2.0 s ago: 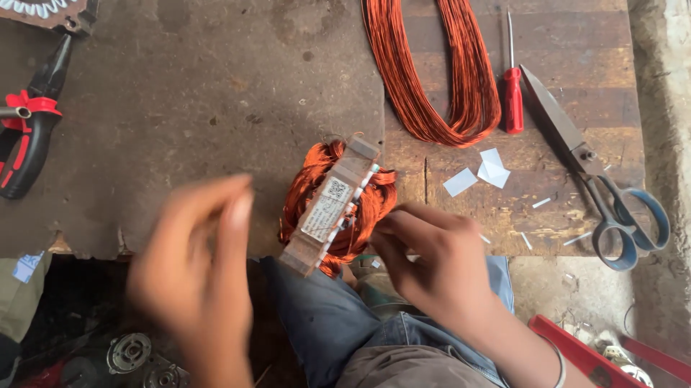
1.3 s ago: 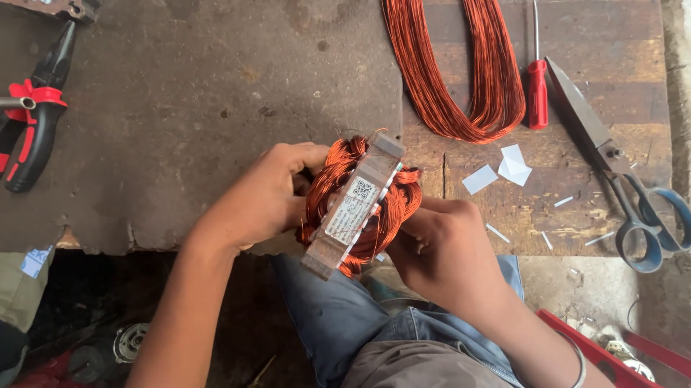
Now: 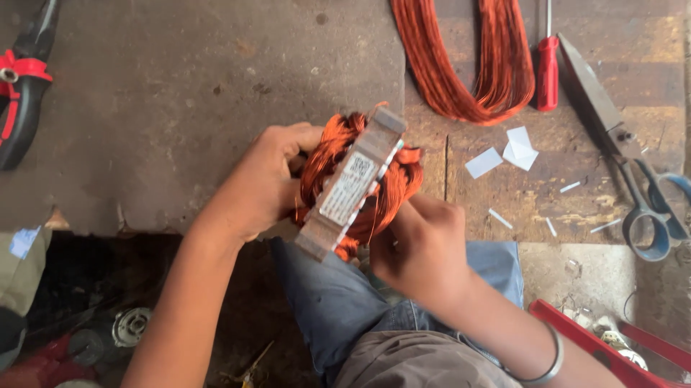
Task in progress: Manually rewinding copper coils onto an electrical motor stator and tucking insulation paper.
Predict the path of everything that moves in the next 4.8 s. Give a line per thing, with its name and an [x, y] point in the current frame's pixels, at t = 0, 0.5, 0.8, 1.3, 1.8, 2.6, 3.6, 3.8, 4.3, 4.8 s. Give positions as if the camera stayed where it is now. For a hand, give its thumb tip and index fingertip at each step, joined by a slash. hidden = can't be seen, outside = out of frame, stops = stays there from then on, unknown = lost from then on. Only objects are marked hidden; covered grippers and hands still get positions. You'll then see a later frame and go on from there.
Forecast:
right hand: [387, 230]/[383, 219] [390, 224]/[387, 213] [385, 231]/[389, 224] [382, 228]/[388, 220] [383, 227]/[383, 218] [385, 241]/[377, 229] [413, 230]/[387, 212] [404, 229]/[379, 213] [393, 246]/[390, 231] [396, 238]/[393, 232]

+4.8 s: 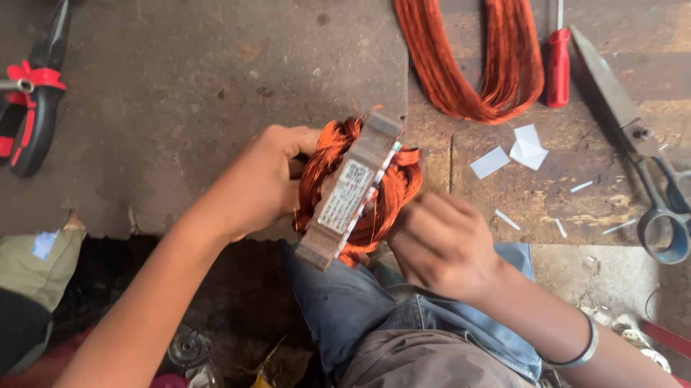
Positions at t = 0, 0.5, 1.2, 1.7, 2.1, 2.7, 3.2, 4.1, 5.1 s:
copper-wound motor stator: [354, 190] [348, 188] [354, 177] [353, 169] [361, 167] [369, 141] [367, 125] [379, 121] [371, 128]
left hand: [341, 191]/[356, 160] [336, 197]/[352, 166] [396, 187]/[367, 83] [383, 177]/[372, 84] [397, 179]/[383, 87] [388, 149]/[372, 103] [380, 132]/[368, 87] [399, 120]/[382, 83] [394, 117]/[375, 90]
right hand: [401, 238]/[397, 231] [393, 240]/[389, 231] [386, 246]/[381, 231] [398, 241]/[385, 227] [401, 238]/[394, 228] [369, 228]/[369, 201] [389, 223]/[374, 203] [399, 217]/[392, 195] [410, 190]/[435, 166]

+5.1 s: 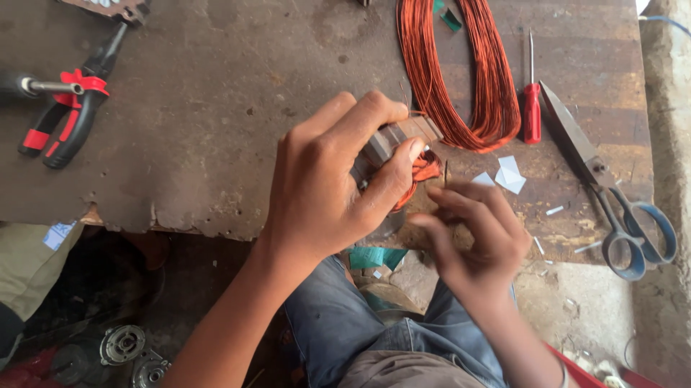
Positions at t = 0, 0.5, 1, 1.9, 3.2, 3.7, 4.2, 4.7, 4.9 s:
copper-wound motor stator: [395, 149] [390, 151] [394, 153] [398, 160] [394, 149] [406, 167] [347, 188] [349, 154] hidden
left hand: [414, 141]/[400, 122] [405, 150]/[396, 129] [405, 145]/[392, 122] [408, 152]/[400, 135] [415, 139]/[393, 122] [416, 166]/[406, 135] [364, 193]/[393, 154] [377, 75]/[353, 82] [441, 137]/[412, 136]
right hand: [415, 212]/[435, 192] [403, 194]/[391, 213] [413, 191]/[413, 205] [388, 239]/[375, 217] [384, 244]/[393, 210] [405, 254]/[387, 224] [438, 273]/[444, 256] [417, 279]/[418, 270] [406, 283]/[410, 261]

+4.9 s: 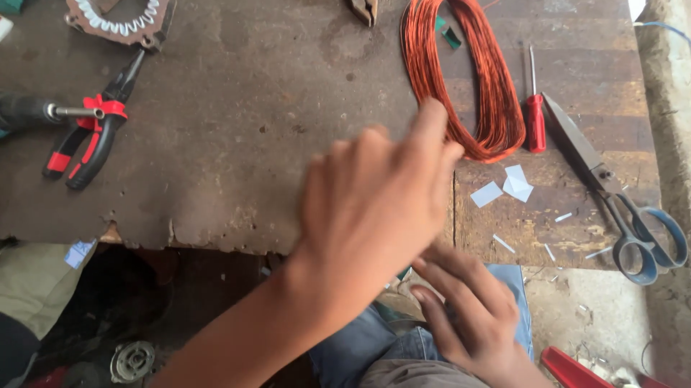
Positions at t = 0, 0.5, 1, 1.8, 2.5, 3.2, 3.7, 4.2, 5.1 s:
copper-wound motor stator: hidden hidden hidden hidden hidden [389, 209] [370, 216] [367, 219] [387, 181]
left hand: [449, 141]/[420, 141] [484, 170]/[439, 143] [461, 149]/[433, 135] [454, 142]/[433, 119] [444, 140]/[430, 138] [429, 239]/[396, 135] [387, 276]/[316, 195] [398, 274]/[340, 244] [411, 244]/[430, 218]
right hand: [417, 284]/[421, 262] [410, 289]/[403, 275] [403, 304]/[401, 286] [399, 270]/[388, 257] [392, 275]/[397, 270] [428, 286]/[433, 282] [378, 275]/[389, 230] [382, 267]/[397, 241] [526, 131]/[543, 120]

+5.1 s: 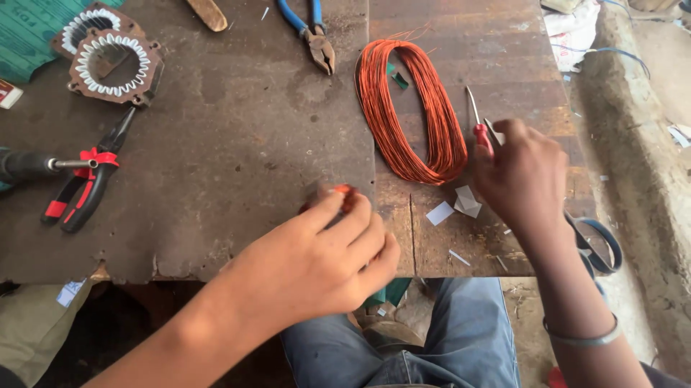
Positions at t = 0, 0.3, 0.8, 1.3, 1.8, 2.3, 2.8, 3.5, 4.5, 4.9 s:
copper-wound motor stator: [340, 205] [384, 217] [348, 209] [330, 244] [329, 241] [326, 246] [327, 245] [328, 239] stops
red-handled screwdriver: [479, 129] [543, 161] [439, 341] [376, 296] [387, 301] [377, 289] [356, 287] [346, 276] hidden hidden
left hand: [367, 261]/[381, 235] [391, 257]/[388, 182] [385, 205]/[363, 175] [336, 245]/[299, 212] [335, 238]/[297, 185] [328, 249]/[315, 199] [325, 248]/[314, 202] [318, 230]/[298, 211] [331, 239]/[309, 220] [320, 226]/[311, 207]
right hand: [483, 147]/[497, 135] [581, 190]/[575, 178] [470, 383]/[430, 338] [397, 327]/[385, 295] [404, 324]/[391, 296] [409, 319]/[387, 292] [374, 320]/[362, 293] [356, 308]/[352, 283] [358, 292]/[353, 276] [349, 300]/[350, 273]

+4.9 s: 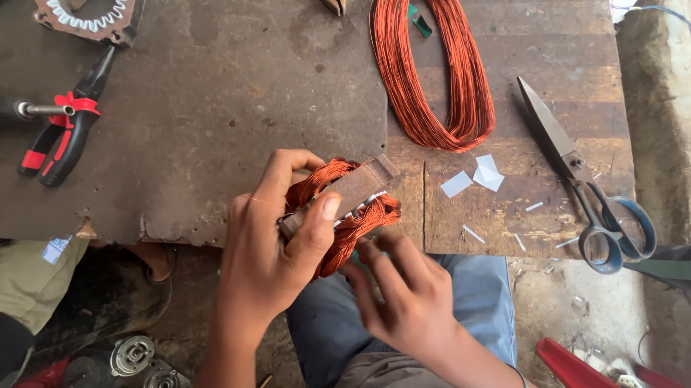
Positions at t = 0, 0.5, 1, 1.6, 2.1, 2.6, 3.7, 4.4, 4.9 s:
copper-wound motor stator: [340, 209] [332, 212] [339, 200] [350, 181] [358, 191] [360, 192] [354, 191] [350, 191] [350, 187]
red-handled screwdriver: hidden [368, 257] [358, 245] [357, 243] [363, 249] [389, 296] [362, 251] [396, 280] [400, 264]
left hand: [331, 194]/[320, 172] [320, 205]/[309, 195] [311, 159]/[301, 148] [353, 124]/[339, 139] [356, 137]/[341, 151] [376, 155]/[346, 159] [347, 142]/[337, 159] [382, 147]/[334, 166] [385, 146]/[331, 165]
right hand: [355, 273]/[359, 246] [371, 275]/[375, 260] [339, 294]/[348, 276] [348, 281]/[383, 303] [352, 288]/[388, 310] [382, 357]/[422, 367] [349, 291]/[373, 313] [412, 357]/[445, 364] [444, 322]/[457, 337]

